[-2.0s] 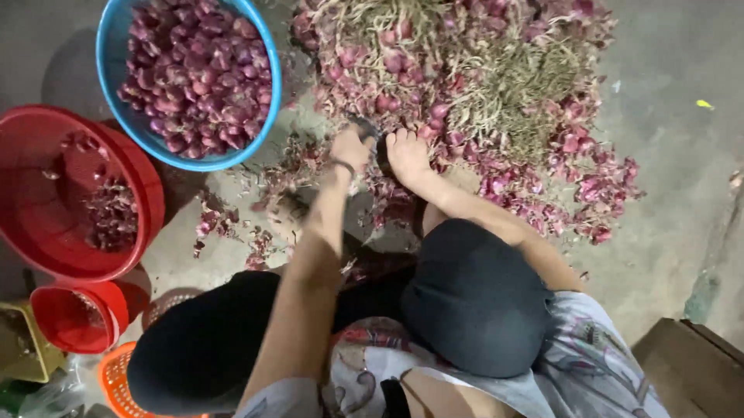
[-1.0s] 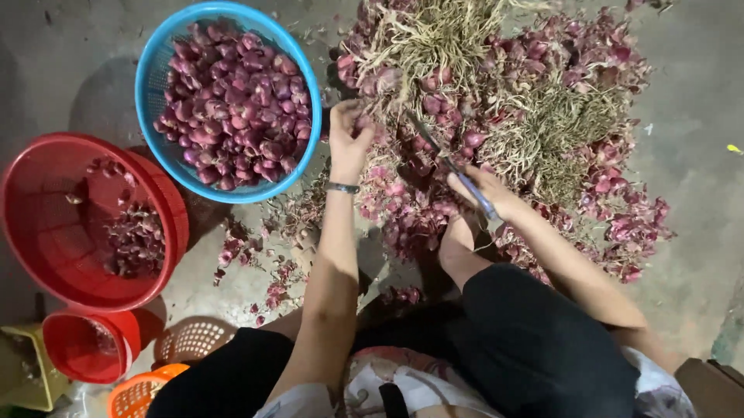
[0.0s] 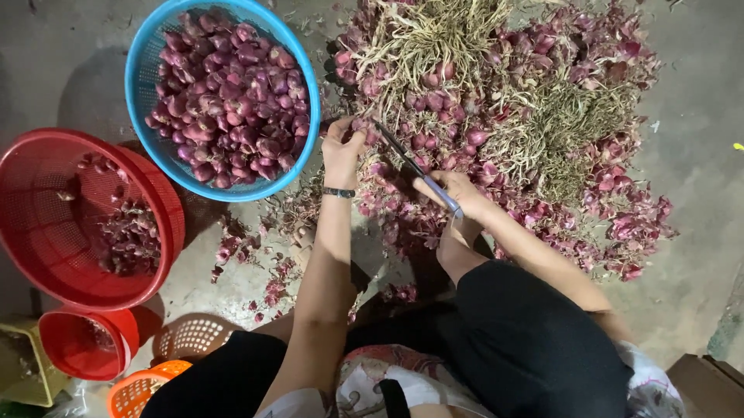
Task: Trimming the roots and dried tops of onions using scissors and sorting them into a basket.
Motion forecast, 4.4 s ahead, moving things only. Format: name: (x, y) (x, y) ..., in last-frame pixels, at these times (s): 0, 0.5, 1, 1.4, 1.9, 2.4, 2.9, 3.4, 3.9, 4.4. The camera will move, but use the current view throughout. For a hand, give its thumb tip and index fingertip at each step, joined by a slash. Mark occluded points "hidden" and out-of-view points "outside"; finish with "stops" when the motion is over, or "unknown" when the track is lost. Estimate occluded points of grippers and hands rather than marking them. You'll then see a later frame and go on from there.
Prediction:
scissors with purple handles: (417, 171) (416, 169) (457, 132) (485, 135) (491, 132) (507, 122) (514, 127) (514, 134) (495, 164) (464, 173)
red onion: (362, 127) (366, 131) (418, 147) (436, 157) (450, 158) (447, 158) (446, 156) (450, 157) (410, 140) (424, 140)
left hand: (366, 129)/(358, 119) (370, 130)/(364, 122) (424, 163)/(423, 131) (426, 159)/(440, 150) (454, 166)/(460, 143) (453, 172)/(451, 144) (447, 165)/(453, 146) (443, 166)/(453, 139) (404, 138)/(414, 136) (412, 142)/(416, 143)
right hand: (417, 184)/(430, 195) (412, 182)/(423, 187) (424, 165)/(438, 144) (439, 169)/(450, 146) (448, 157)/(466, 135) (461, 153)/(471, 138) (459, 156)/(472, 146) (463, 151)/(482, 143) (475, 175)/(494, 160) (458, 198)/(485, 173)

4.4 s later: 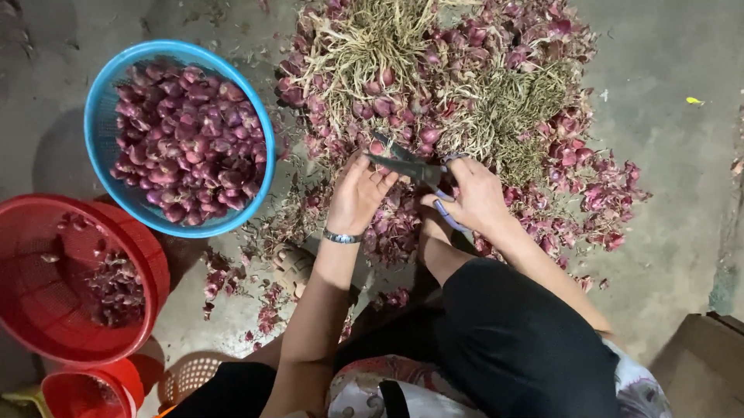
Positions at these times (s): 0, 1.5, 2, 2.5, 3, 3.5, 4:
scissors with purple handles: (425, 174) (440, 188) (445, 139) (442, 143) (440, 136) (406, 162) (388, 151)
red onion: (377, 150) (381, 156) (409, 156) (407, 167) (412, 171) hidden hidden
left hand: (365, 155)/(370, 154) (373, 156)/(375, 145) (406, 176)/(415, 158) (410, 180)/(417, 172) (407, 172)/(414, 157) (263, 129)/(260, 113) (340, 123)/(327, 110)
right hand: (424, 200)/(446, 171) (439, 211)/(457, 201) (406, 176)/(417, 157) (418, 178)/(420, 165) (417, 177)/(422, 159) (406, 185)/(417, 176) (385, 172)/(398, 173)

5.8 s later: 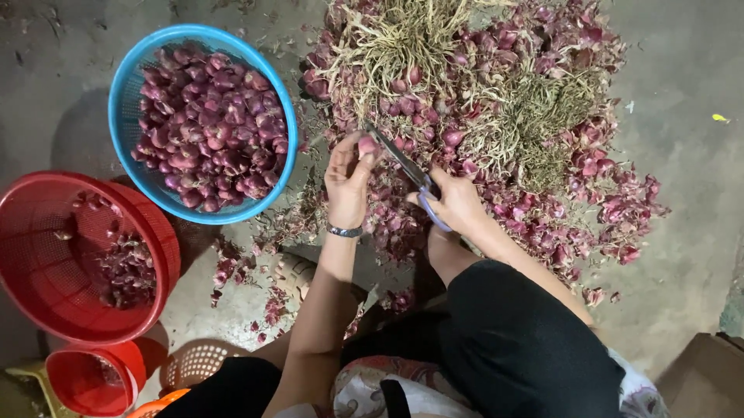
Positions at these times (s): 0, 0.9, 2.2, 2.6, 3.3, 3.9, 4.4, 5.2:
scissors with purple handles: (415, 174) (444, 124) (403, 174) (400, 173) (404, 147) (449, 134) (441, 149) (400, 162)
red onion: (369, 146) (401, 159) hidden hidden hidden hidden hidden hidden
red onion: hidden hidden (340, 140) (348, 147) (388, 163) (394, 153) (396, 162) (381, 174)
left hand: (374, 154)/(360, 131) (394, 164)/(400, 141) (360, 144)/(340, 131) (366, 153)/(353, 138) (385, 177)/(384, 150) (394, 162)/(389, 129) (399, 172)/(390, 151) (397, 170)/(397, 176)
right hand: (416, 196)/(429, 186) (418, 160)/(421, 153) (404, 195)/(417, 191) (403, 198)/(416, 191) (384, 175)/(398, 165) (408, 180)/(419, 160) (406, 183)/(419, 151) (417, 188)/(422, 156)

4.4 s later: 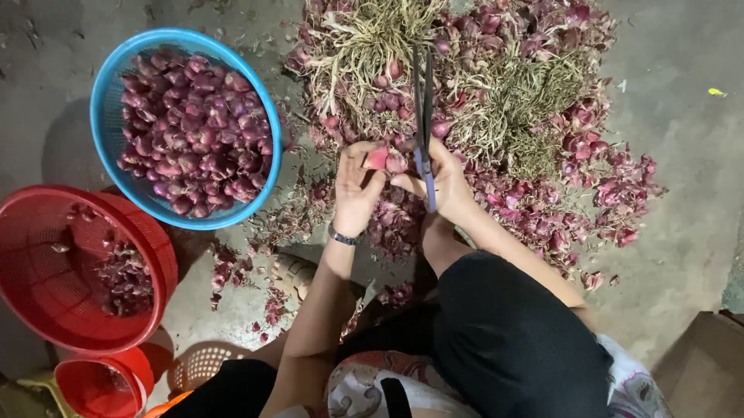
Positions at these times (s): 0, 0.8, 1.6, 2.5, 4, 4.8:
scissors with purple handles: (424, 144) (386, 159) (431, 142) (410, 171) (415, 151) (416, 157)
red onion: (380, 159) (366, 172) (393, 163) (362, 153) (398, 175) (396, 183)
left hand: (384, 169)/(373, 148) (383, 167)/(383, 173) (392, 180)/(391, 148) (364, 160)/(365, 144) (407, 183)/(403, 157) (401, 187)/(404, 169)
right hand: (391, 180)/(403, 147) (405, 184)/(408, 151) (406, 164)/(419, 147) (413, 199)/(429, 168) (408, 182)/(419, 168) (414, 188)/(422, 189)

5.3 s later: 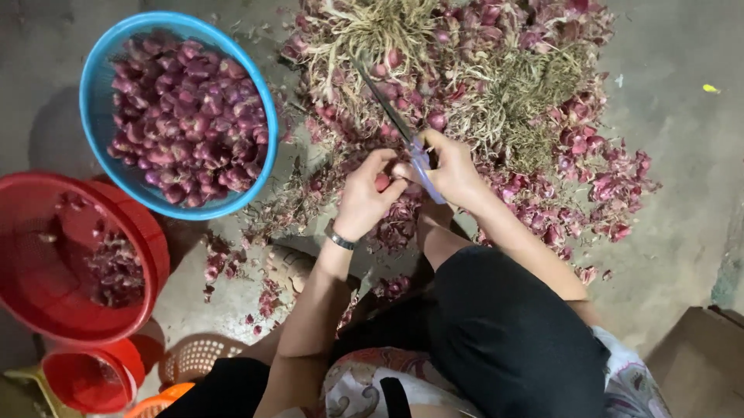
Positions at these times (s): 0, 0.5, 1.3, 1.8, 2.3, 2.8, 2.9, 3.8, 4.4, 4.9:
scissors with purple handles: (409, 139) (328, 144) (303, 111) (349, 159) (379, 162) (394, 179) (393, 180) (387, 179) (380, 155) (381, 162)
red onion: (389, 176) (330, 190) (278, 184) (279, 177) hidden hidden hidden hidden hidden hidden
red onion: hidden hidden hidden hidden hidden (311, 167) (315, 166) (333, 169) (367, 180) (370, 182)
left hand: (405, 183)/(397, 155) (324, 203)/(328, 183) (294, 194)/(273, 168) (299, 169)/(284, 154) (260, 160)/(256, 155) (307, 170)/(297, 144) (310, 170)/(303, 144) (328, 173)/(321, 154) (375, 189)/(364, 158) (378, 194)/(369, 164)
right hand: (402, 172)/(414, 151) (334, 186)/(341, 176) (282, 183)/(288, 158) (364, 181)/(372, 147) (385, 190)/(402, 175) (400, 212)/(409, 182) (400, 213)/(409, 180) (392, 208)/(409, 186) (375, 189)/(390, 173) (386, 191)/(395, 184)

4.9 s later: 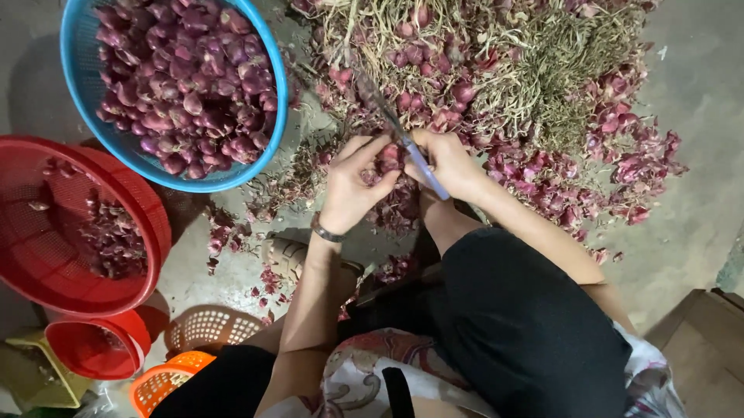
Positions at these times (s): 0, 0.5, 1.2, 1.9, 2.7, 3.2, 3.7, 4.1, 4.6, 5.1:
scissors with purple handles: (402, 135) (423, 116) (436, 140) (421, 132) (414, 133) (406, 125) (407, 150) (409, 152) (409, 143) (406, 152)
red onion: (342, 77) (342, 77) (342, 77) (346, 86) (346, 89) (348, 94) (329, 103) (329, 112) (351, 115) (354, 120)
left hand: (399, 171)/(391, 138) (397, 170)/(401, 138) (326, 95)/(324, 86) (358, 89)/(349, 76) (351, 93)/(344, 81) (362, 104)/(351, 88) (339, 109)/(320, 93) (336, 115)/(319, 100) (347, 127)/(343, 109) (344, 121)/(340, 119)
right hand: (405, 167)/(416, 160) (396, 157)/(402, 141) (436, 170)/(446, 161) (420, 158)/(435, 152) (416, 153)/(433, 158) (408, 153)/(430, 152) (412, 180)/(425, 164) (415, 177)/(430, 168) (412, 177)/(428, 151) (412, 182)/(429, 159)

